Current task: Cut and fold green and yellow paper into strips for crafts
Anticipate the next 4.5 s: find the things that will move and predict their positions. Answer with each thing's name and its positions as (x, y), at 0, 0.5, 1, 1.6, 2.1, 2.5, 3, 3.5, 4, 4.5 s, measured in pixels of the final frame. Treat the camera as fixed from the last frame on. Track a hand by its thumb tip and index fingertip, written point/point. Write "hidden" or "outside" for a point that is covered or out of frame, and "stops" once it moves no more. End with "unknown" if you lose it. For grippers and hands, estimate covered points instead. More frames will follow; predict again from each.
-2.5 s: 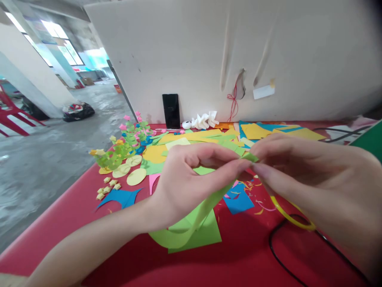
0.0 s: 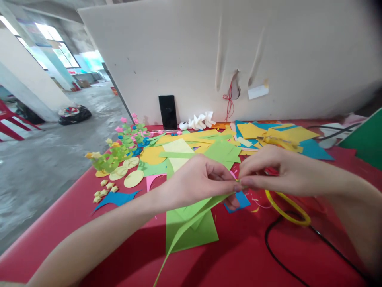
long green paper strip: (192, 219) (210, 190) (192, 215) (213, 189) (219, 205) (224, 198) (229, 202) (239, 210) (245, 218) (251, 210)
left hand: (246, 187)/(245, 201) (240, 179)/(235, 190) (238, 195)/(236, 205) (216, 194)/(207, 203) (223, 210)/(215, 215) (217, 203)/(205, 210) (211, 203)/(204, 214) (217, 209)/(208, 224) (218, 215)/(213, 229) (201, 216)/(198, 229)
right hand: (247, 184)/(254, 191) (274, 158)/(293, 167) unknown

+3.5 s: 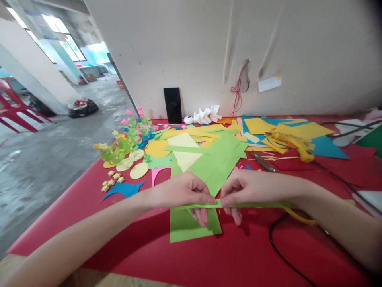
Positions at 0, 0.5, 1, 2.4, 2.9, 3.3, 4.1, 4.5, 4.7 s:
long green paper strip: (245, 205) (250, 213) (257, 205) (235, 163) (250, 164) (247, 164) (234, 176) (218, 190) (221, 190)
left hand: (222, 202)/(211, 216) (223, 208)/(216, 222) (205, 209)/(201, 221) (224, 209)/(225, 221) (222, 206)/(223, 226) (223, 212)/(224, 221) (223, 211)/(225, 231) (219, 200)/(221, 220) (218, 203)/(223, 224)
right hand: (223, 206)/(226, 221) (222, 213)/(225, 229) (239, 207)/(250, 223) (220, 200)/(220, 212) (226, 191)/(232, 202) (228, 191)/(227, 191) (242, 174)/(243, 176) (220, 203)/(221, 202) (218, 204)/(218, 212)

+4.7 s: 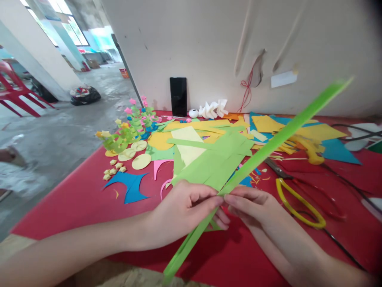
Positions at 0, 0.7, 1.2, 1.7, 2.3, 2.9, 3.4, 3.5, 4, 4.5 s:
long green paper strip: (230, 187) (227, 186) (228, 201) (235, 211) (239, 172) (262, 162) (241, 171) (251, 160) (231, 179) (226, 199)
left hand: (226, 200)/(229, 222) (226, 201)/(228, 221) (230, 209)/(231, 232) (235, 220)/(233, 243) (230, 202)/(225, 223) (224, 195)/(224, 218) (228, 202)/(226, 228) (228, 202)/(228, 225) (233, 209)/(235, 224) (232, 211)/(235, 234)
right hand: (227, 200)/(226, 209) (246, 179)/(244, 179) (284, 137)/(292, 147) (336, 109)/(353, 111) (241, 174)/(243, 179) (224, 195)/(225, 195) (240, 182)/(246, 187) (253, 168)/(257, 175) (230, 192)/(233, 198) (247, 167)/(257, 182)

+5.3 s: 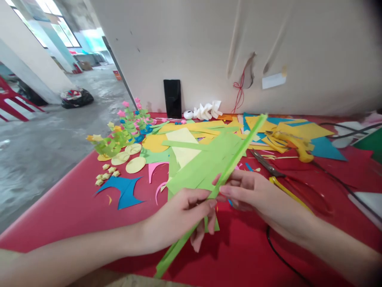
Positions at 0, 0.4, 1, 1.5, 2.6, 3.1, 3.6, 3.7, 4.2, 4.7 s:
long green paper strip: (214, 194) (223, 190) (236, 194) (248, 187) (228, 192) (222, 195) (219, 202) (221, 206) (220, 211) (218, 200)
left hand: (218, 202)/(216, 222) (218, 196)/(224, 212) (212, 200)/(220, 215) (205, 202)/(214, 210) (224, 206)/(231, 220) (220, 203)/(225, 223) (221, 207)/(220, 229) (218, 212)/(215, 236) (209, 216)/(212, 239) (208, 206)/(199, 226)
right hand: (219, 194)/(213, 186) (218, 187)/(217, 188) (215, 200)/(218, 202) (229, 189)/(236, 199) (224, 193)/(221, 186) (285, 139)/(307, 154) unknown

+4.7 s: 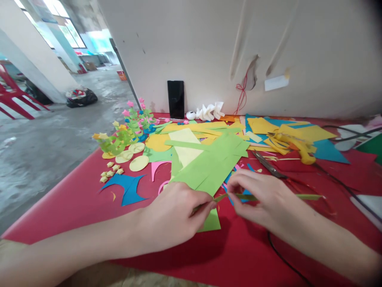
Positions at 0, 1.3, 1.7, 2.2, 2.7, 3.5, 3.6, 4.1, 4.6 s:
long green paper strip: (220, 199) (215, 199) (216, 199) (207, 180) (209, 188) (218, 188) (221, 183) (224, 156) (229, 174)
left hand: (210, 203)/(201, 223) (208, 205)/(213, 212) (207, 203)/(207, 215) (199, 185)/(199, 199) (200, 191)/(205, 197) (203, 188)/(206, 189) (197, 180)/(202, 181) (178, 150)/(179, 153) (203, 167)/(206, 156)
right hand: (235, 193)/(235, 197) (227, 195)/(224, 199) (230, 190)/(226, 197) (271, 149)/(269, 150) (261, 163)/(255, 162) (235, 195)/(235, 205) (243, 189)/(243, 199) (288, 166)/(284, 170) (230, 168)/(233, 183)

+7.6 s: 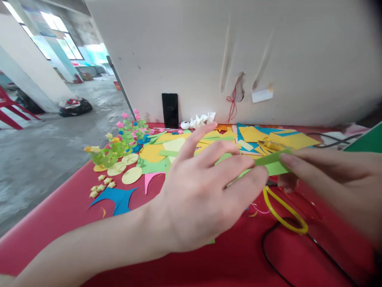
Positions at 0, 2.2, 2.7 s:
long green paper strip: (251, 165) (246, 150) (236, 158)
left hand: (253, 178)/(263, 177) (232, 155)/(232, 163) (201, 175)/(198, 184)

